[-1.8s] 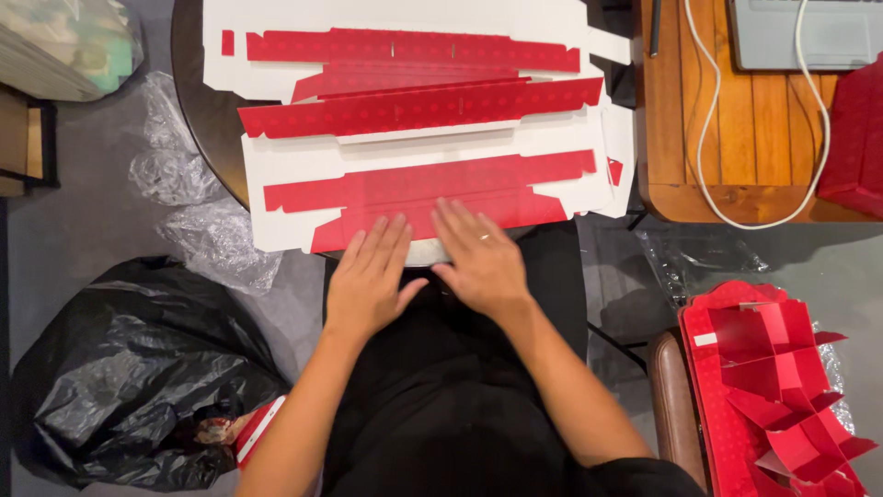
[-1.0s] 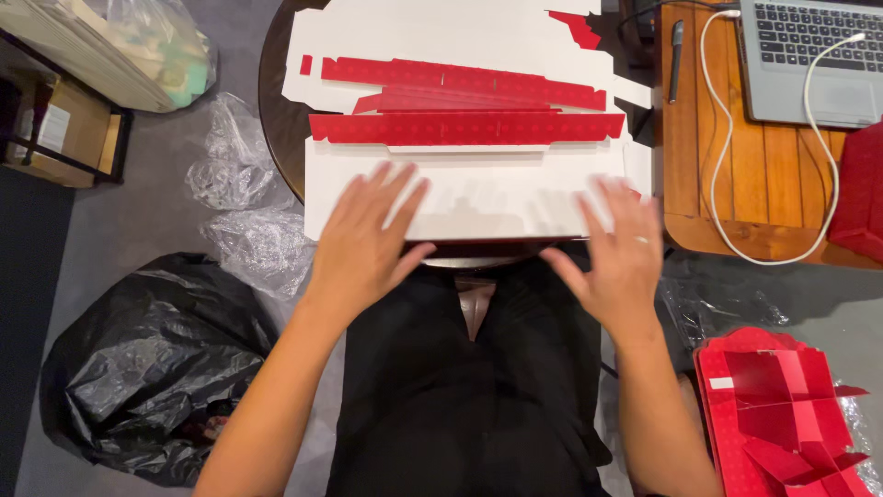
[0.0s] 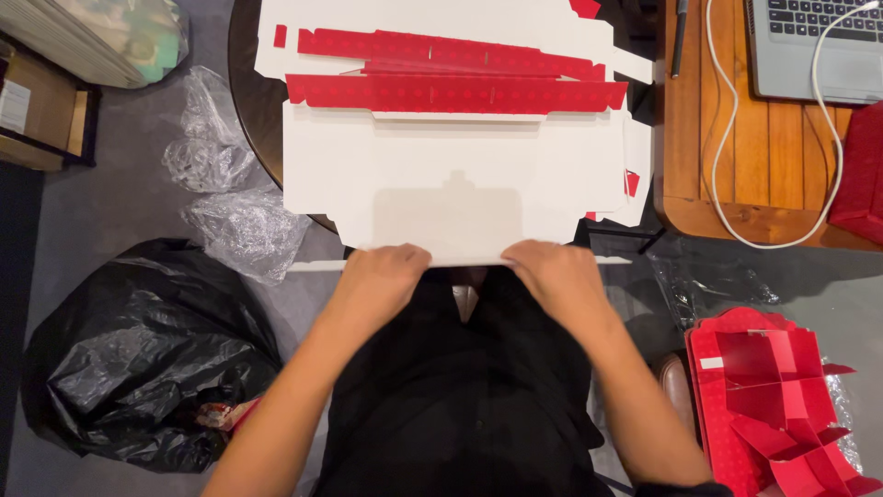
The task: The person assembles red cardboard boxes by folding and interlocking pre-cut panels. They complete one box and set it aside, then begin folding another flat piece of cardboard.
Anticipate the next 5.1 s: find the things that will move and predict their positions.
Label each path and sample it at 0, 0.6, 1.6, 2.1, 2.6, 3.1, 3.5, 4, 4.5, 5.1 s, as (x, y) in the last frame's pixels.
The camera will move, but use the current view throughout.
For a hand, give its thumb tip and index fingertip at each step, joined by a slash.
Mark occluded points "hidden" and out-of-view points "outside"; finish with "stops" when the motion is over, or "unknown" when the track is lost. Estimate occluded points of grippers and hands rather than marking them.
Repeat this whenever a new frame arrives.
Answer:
red and white cardboard box panel: (455, 171) (453, 150) (447, 145) (449, 149) (450, 157) (453, 163) (438, 136) (440, 131) stops
left hand: (417, 266)/(415, 263) (423, 219)/(403, 200) (422, 229)/(431, 209) (421, 263)/(415, 223) (411, 243)/(403, 200) (428, 242)/(413, 238) (408, 243)/(414, 230) (424, 222)/(404, 223) (416, 203)/(423, 179) (368, 244)/(376, 216)
right hand: (511, 264)/(508, 253) (503, 226)/(515, 197) (479, 235)/(472, 215) (479, 266)/(495, 217) (534, 235)/(572, 193) (497, 242)/(500, 234) (501, 229)/(501, 221) (495, 219)/(500, 213) (486, 201)/(484, 172) (533, 232)/(541, 191)

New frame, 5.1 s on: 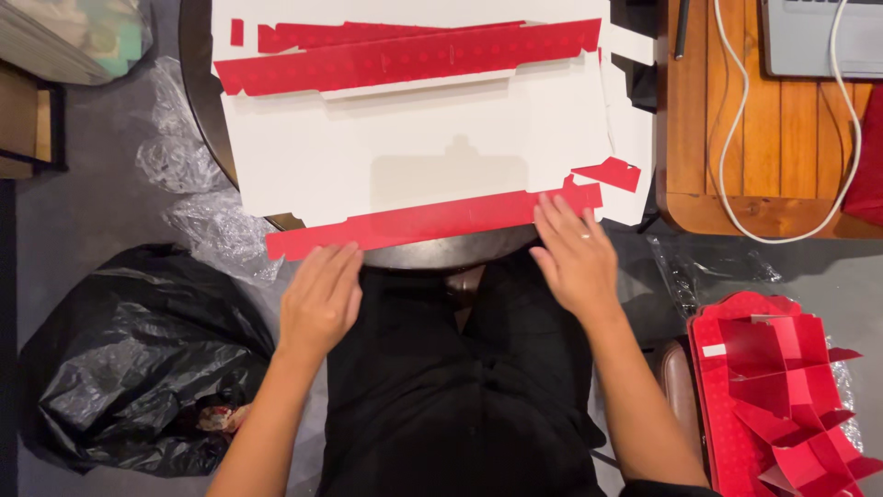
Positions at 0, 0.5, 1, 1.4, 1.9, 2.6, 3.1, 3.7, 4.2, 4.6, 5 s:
red and white cardboard box panel: (419, 141) (440, 167) (441, 187) (439, 173) (439, 181) (438, 175) (437, 173) (442, 172) (444, 169) (450, 173) (448, 181)
left hand: (352, 274)/(357, 246) (419, 274)/(404, 266) (411, 242)/(408, 232) (402, 217)/(392, 200) (416, 269)/(424, 245) (411, 267)/(421, 246) (420, 256)/(420, 245) (422, 251)/(398, 245) (434, 250)/(419, 241) (436, 249)/(422, 234) (421, 259)/(393, 244)
right hand: (529, 249)/(536, 205) (506, 267)/(503, 236) (482, 273)/(481, 234) (475, 246)/(463, 221) (466, 262)/(472, 237) (463, 256)/(475, 235) (463, 254)/(479, 237) (469, 247)/(500, 235) (472, 249)/(491, 235) (480, 250)/(485, 241) (517, 249)/(520, 244)

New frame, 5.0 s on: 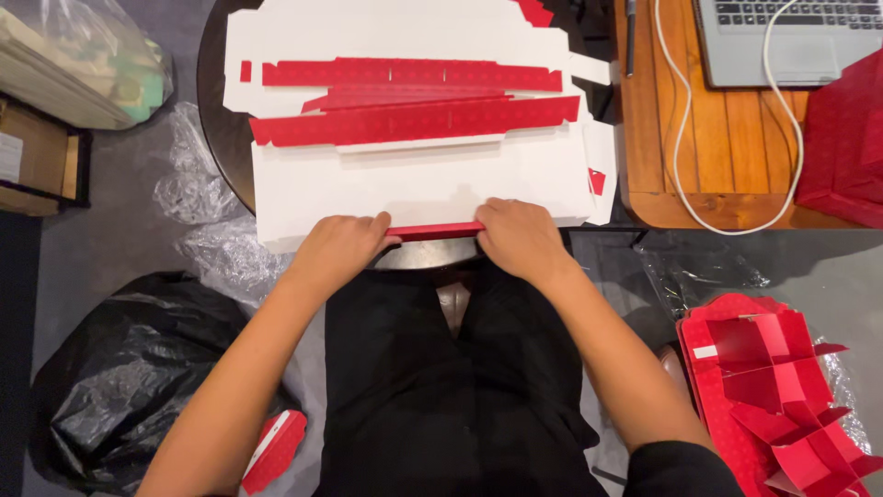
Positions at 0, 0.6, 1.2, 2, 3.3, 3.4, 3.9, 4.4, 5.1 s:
red and white cardboard box panel: (419, 171) (425, 181) (465, 199) (479, 183) (545, 408) (539, 404) (525, 394) (525, 406) (528, 421)
left hand: (398, 244)/(373, 231) (415, 249)/(397, 239) (427, 293)/(426, 287) (385, 206)/(359, 156) (409, 371)/(390, 364) (410, 374)/(392, 368) (410, 379)/(388, 378) (416, 387)/(388, 388) (427, 412)/(400, 408)
right hand: (485, 231)/(488, 227) (460, 241)/(462, 232) (492, 254)/(557, 230) (540, 246)/(578, 212) (642, 407)/(656, 401) (640, 392)/(652, 389) (599, 371)/(594, 384) (583, 377)/(618, 402) (597, 378)/(615, 396)

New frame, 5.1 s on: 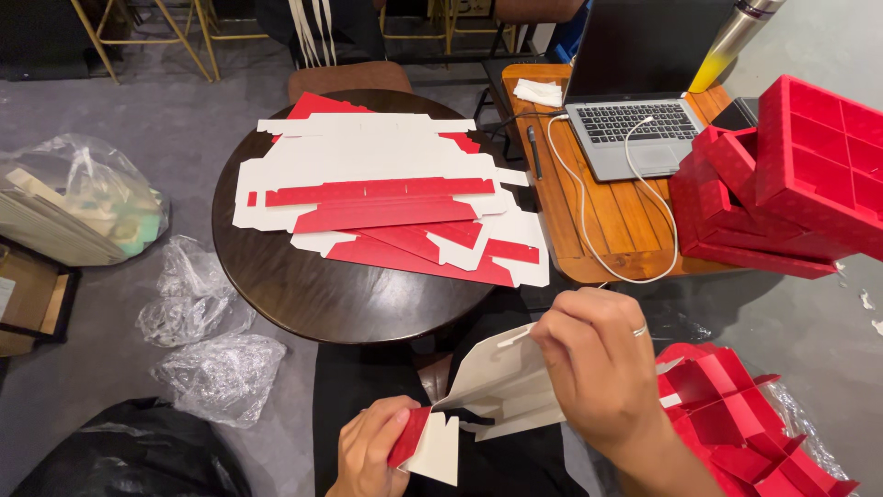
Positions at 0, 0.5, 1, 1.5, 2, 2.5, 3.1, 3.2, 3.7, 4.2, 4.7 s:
red and white cardboard box panel: (504, 387) (499, 399) (511, 416) (511, 415) (512, 416) (506, 412) (487, 420) (491, 421) (505, 408) (504, 403) (501, 419)
thin white cardboard scrap strip: (519, 337) (519, 368) (529, 385) (528, 382) (526, 387) (529, 385) (530, 394) (530, 394) (515, 365) (514, 356) (523, 383)
left hand: (425, 427)/(403, 407) (419, 439)/(392, 418) (417, 450)/(391, 430) (418, 455)/(393, 432) (417, 458)/(393, 434) (415, 458)/(393, 434) (412, 464)/(390, 438) (412, 464)/(390, 438) (421, 461)/(400, 434) (420, 454)/(398, 430) (420, 449)/(394, 434)
right hand: (539, 325)/(547, 322) (526, 345)/(554, 352) (547, 376)/(578, 365) (548, 376)/(578, 364) (550, 375)/(574, 366) (549, 352)/(563, 363) (560, 352)/(561, 369) (550, 357)/(563, 367) (545, 356)/(562, 353) (544, 351)/(559, 345) (554, 370)/(554, 368)

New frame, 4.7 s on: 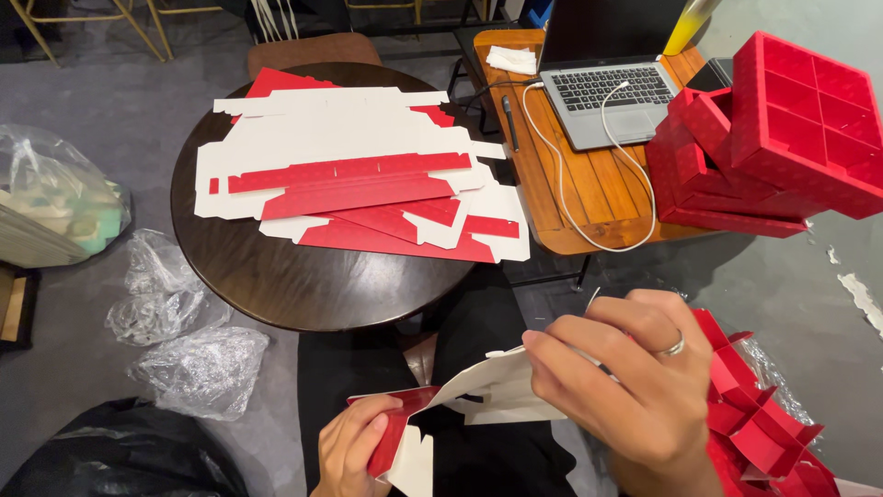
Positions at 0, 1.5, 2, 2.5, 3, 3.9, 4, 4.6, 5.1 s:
red and white cardboard box panel: (490, 389) (517, 412) (515, 414) (503, 401) (374, 273) (398, 211) (399, 210) (399, 223) (400, 234)
thin white cardboard scrap strip: (510, 351) (557, 381) (622, 355) (686, 333) hidden hidden hidden hidden hidden
left hand: (410, 425)/(382, 412) (415, 421)/(386, 406) (412, 426)/(383, 412) (374, 414)/(349, 405) (288, 342)/(255, 310) (334, 225)/(312, 176) (338, 221)/(317, 173) (337, 206)/(320, 179) (342, 212)/(338, 166)
right hand: (541, 335)/(542, 333) (579, 370)/(599, 363) (622, 356)/(632, 350) (696, 310)/(699, 311) (456, 220)/(464, 205) (450, 199)/(478, 157) (450, 191)/(467, 149) (450, 190)/(451, 144) (445, 195)/(439, 161)

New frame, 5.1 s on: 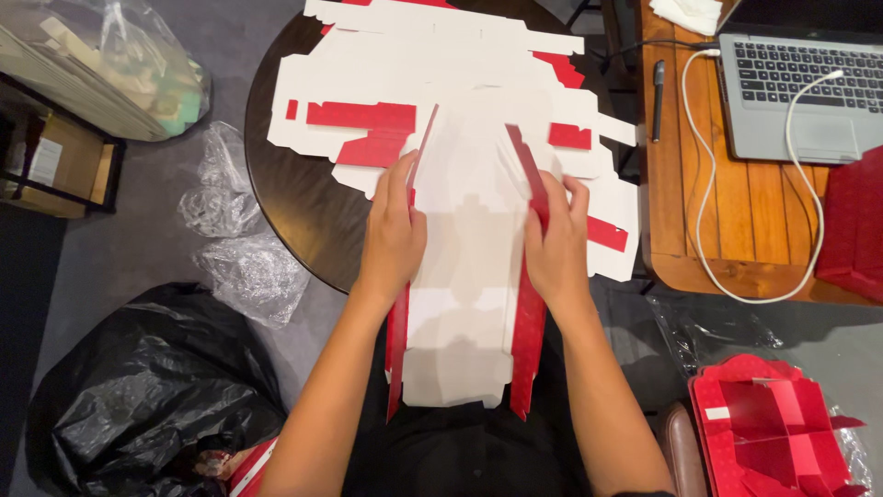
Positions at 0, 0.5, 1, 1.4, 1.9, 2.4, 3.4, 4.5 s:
red and white cardboard box panel: (469, 255) (468, 265) (454, 261) stops
left hand: (406, 211)/(413, 156) (443, 165)/(442, 138) (415, 177)/(441, 140) (428, 187)/(451, 150) (425, 184)/(448, 148) (432, 176)/(449, 147) (430, 177)/(445, 146) (445, 171)/(449, 163)
right hand: (537, 217)/(541, 172) (515, 184)/(505, 147) (498, 185)/(485, 157) (494, 196)/(481, 158) (493, 191)/(485, 170) (477, 170)/(480, 169) (469, 172)/(469, 171) (464, 176)/(467, 174)

